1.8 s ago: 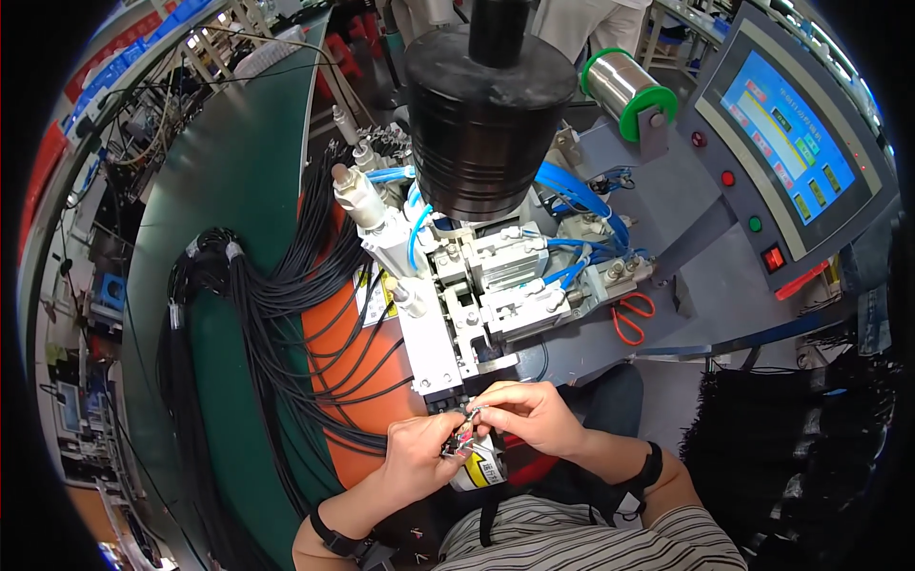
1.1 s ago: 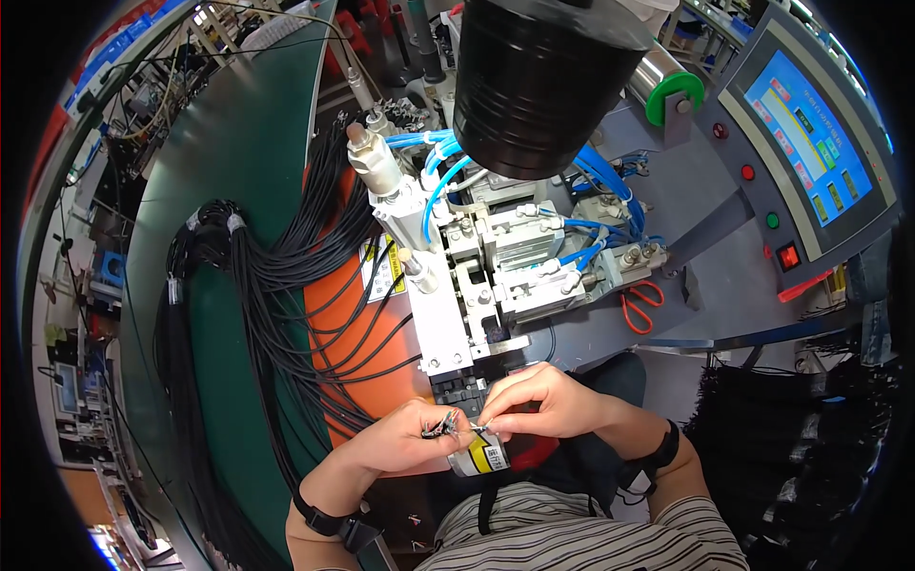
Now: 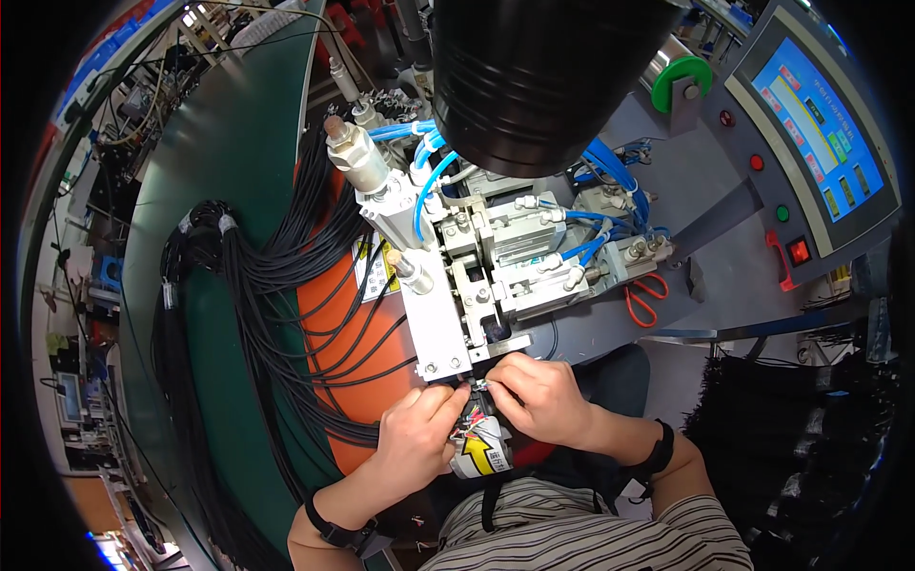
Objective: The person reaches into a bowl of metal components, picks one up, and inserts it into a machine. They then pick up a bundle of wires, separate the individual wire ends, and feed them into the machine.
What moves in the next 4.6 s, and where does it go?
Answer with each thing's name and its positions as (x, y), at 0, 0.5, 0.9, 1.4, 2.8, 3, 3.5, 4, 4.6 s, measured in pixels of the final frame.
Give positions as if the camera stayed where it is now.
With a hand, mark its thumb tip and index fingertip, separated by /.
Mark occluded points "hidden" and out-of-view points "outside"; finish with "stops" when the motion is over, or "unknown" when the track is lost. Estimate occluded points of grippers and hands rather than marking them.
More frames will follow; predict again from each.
bundle of black cables with colored wire ends: (350, 428) (349, 428) (348, 431) (319, 432) (348, 423) (351, 425) stops
left hand: (449, 433)/(469, 388) (454, 436)/(481, 388) (454, 437)/(478, 392) (415, 427)/(436, 394) (456, 413)/(467, 395) (459, 415)/(468, 395) (454, 420)/(471, 391) (471, 416)/(469, 401) (468, 433)/(475, 410)
right hand: (493, 389)/(495, 383) (500, 388)/(499, 381) (487, 394)/(486, 379) (481, 385)/(491, 379) (486, 378)/(466, 380) (487, 382)/(465, 382) (487, 381)/(469, 385) (481, 409)/(467, 389) (487, 402)/(484, 396)

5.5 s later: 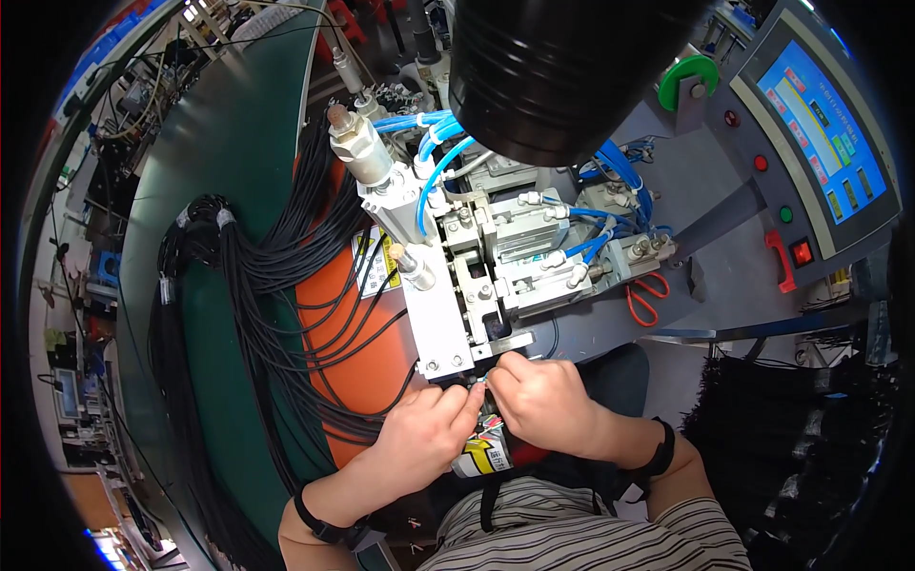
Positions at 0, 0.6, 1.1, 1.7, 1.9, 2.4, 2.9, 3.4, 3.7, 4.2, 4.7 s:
bundle of black cables with colored wire ends: (350, 421) (335, 432) (343, 426) (351, 429) (348, 410) (351, 419) (354, 423) stops
left hand: (458, 432)/(478, 388) (435, 422)/(452, 390) (453, 419)/(452, 396) (463, 424)/(472, 402) (460, 410)/(469, 389) (471, 427)/(467, 404) (470, 426)/(472, 403) (467, 427)/(473, 402) (468, 430)/(473, 408) (455, 429)/(474, 385) (464, 426)/(482, 387)
right hand: (495, 389)/(499, 383) (490, 382)/(495, 381) (471, 422)/(459, 400) (490, 391)/(479, 379) (495, 379)/(478, 378) (474, 404)/(469, 383) (493, 395)/(474, 390) (491, 401)/(474, 394) (492, 396)/(477, 392) (496, 387)/(500, 384) (494, 391)/(497, 382)

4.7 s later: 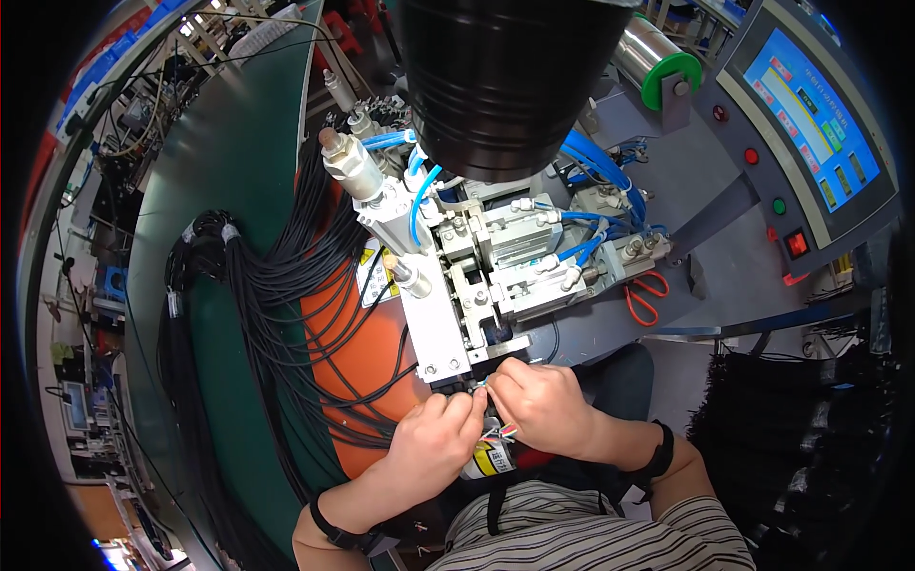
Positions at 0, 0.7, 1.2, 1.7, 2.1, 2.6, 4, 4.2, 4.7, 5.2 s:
bundle of black cables with colored wire ends: (362, 430) (338, 439) (346, 446) (357, 425) stops
left hand: (467, 427)/(483, 389) (428, 424)/(438, 391) (465, 424)/(458, 406) (470, 417)/(472, 396) (479, 429)/(471, 409) (479, 430)/(476, 412) (463, 429)/(477, 389) (459, 429)/(474, 386) (463, 430)/(481, 391) (463, 430)/(481, 390)
right hand: (495, 392)/(498, 384) (495, 386)/(498, 380) (489, 397)/(477, 381) (491, 394)/(477, 385) (483, 399)/(476, 380) (496, 398)/(482, 392) (495, 388)/(504, 385) (494, 387)/(500, 384) stops

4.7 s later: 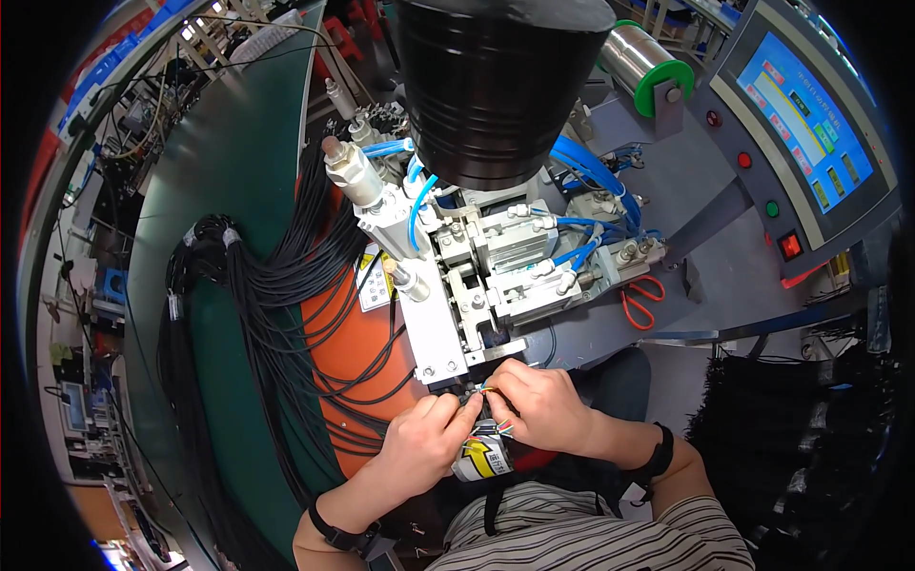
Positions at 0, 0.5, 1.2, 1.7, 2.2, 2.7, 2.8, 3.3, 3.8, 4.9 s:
bundle of black cables with colored wire ends: (357, 435) (357, 435) (357, 435) (356, 435) (355, 435) (356, 435) (357, 435) (350, 435) (355, 440) (315, 424)
right hand: (491, 395)/(494, 388) (490, 393)/(494, 387) (492, 390)/(492, 382) (490, 392)/(492, 386) (490, 392)/(492, 386) (491, 391)/(494, 385) (493, 391)/(494, 385) (489, 388)/(494, 382) (460, 436)/(438, 453) (371, 508)/(366, 475)

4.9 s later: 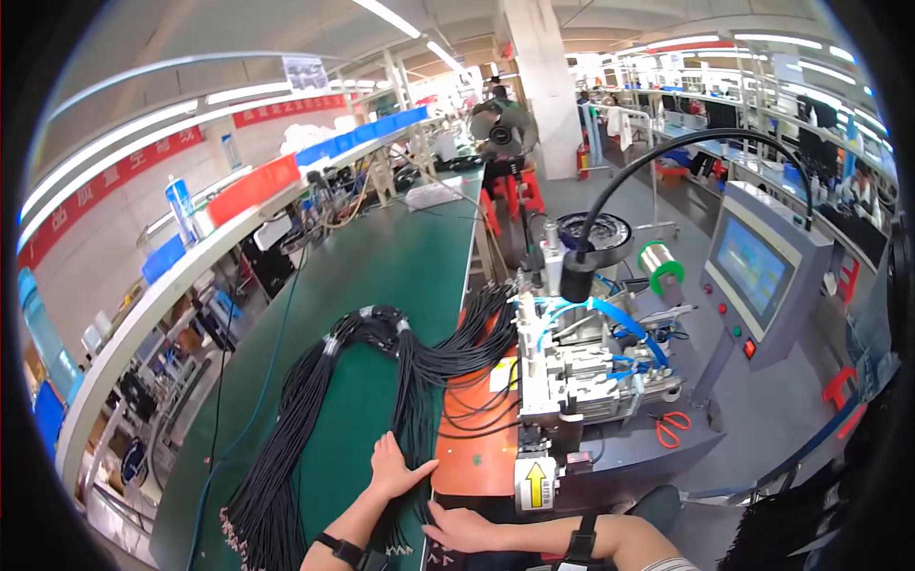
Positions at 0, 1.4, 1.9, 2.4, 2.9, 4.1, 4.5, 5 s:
bundle of black cables with colored wire ends: (415, 457) (454, 424) (463, 427) (468, 427) (467, 429) (464, 438) stops
left hand: (418, 458)/(379, 428) (525, 475)/(535, 452) (533, 468)/(537, 451) (540, 462)/(542, 448) (537, 467)/(535, 453) (519, 478)/(540, 451) (526, 473)/(546, 450) (527, 473)/(547, 450)
right hand: (423, 529)/(430, 509) (567, 449)/(549, 450) (557, 447)/(546, 443) (547, 453)/(543, 442) (555, 453)/(547, 440) (554, 455)/(561, 456) stops

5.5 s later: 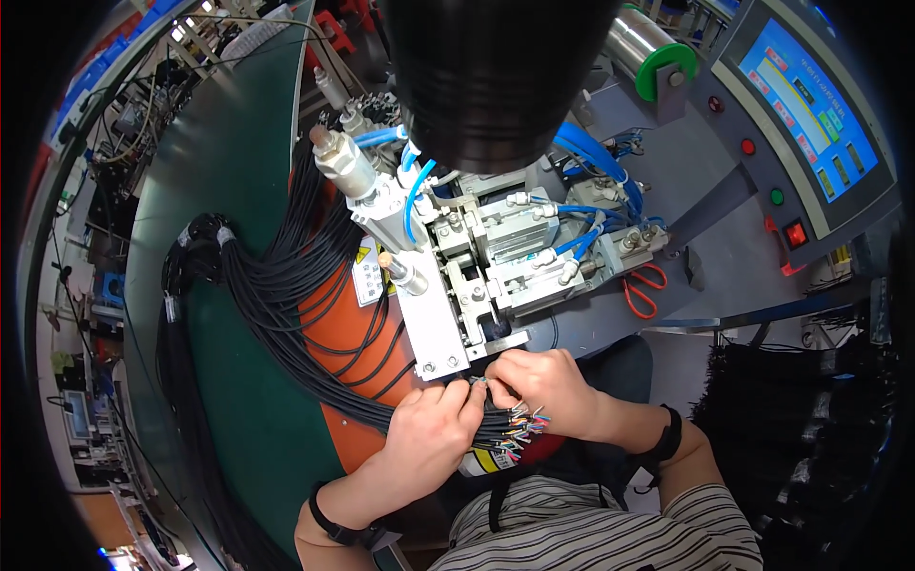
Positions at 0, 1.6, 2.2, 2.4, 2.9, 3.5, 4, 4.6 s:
left hand: (465, 422)/(480, 384) (471, 431)/(467, 409) (472, 429)/(468, 410) (465, 432)/(465, 413) (464, 435)/(457, 416) (477, 434)/(464, 422) (467, 437)/(471, 413) (465, 433)/(482, 393)
right hand: (494, 387)/(494, 376) (468, 416)/(463, 389) (491, 403)/(469, 393) (488, 410)/(466, 396) (474, 410)/(459, 388) (485, 407)/(471, 401) (491, 402)/(497, 396) (500, 396)/(503, 389)

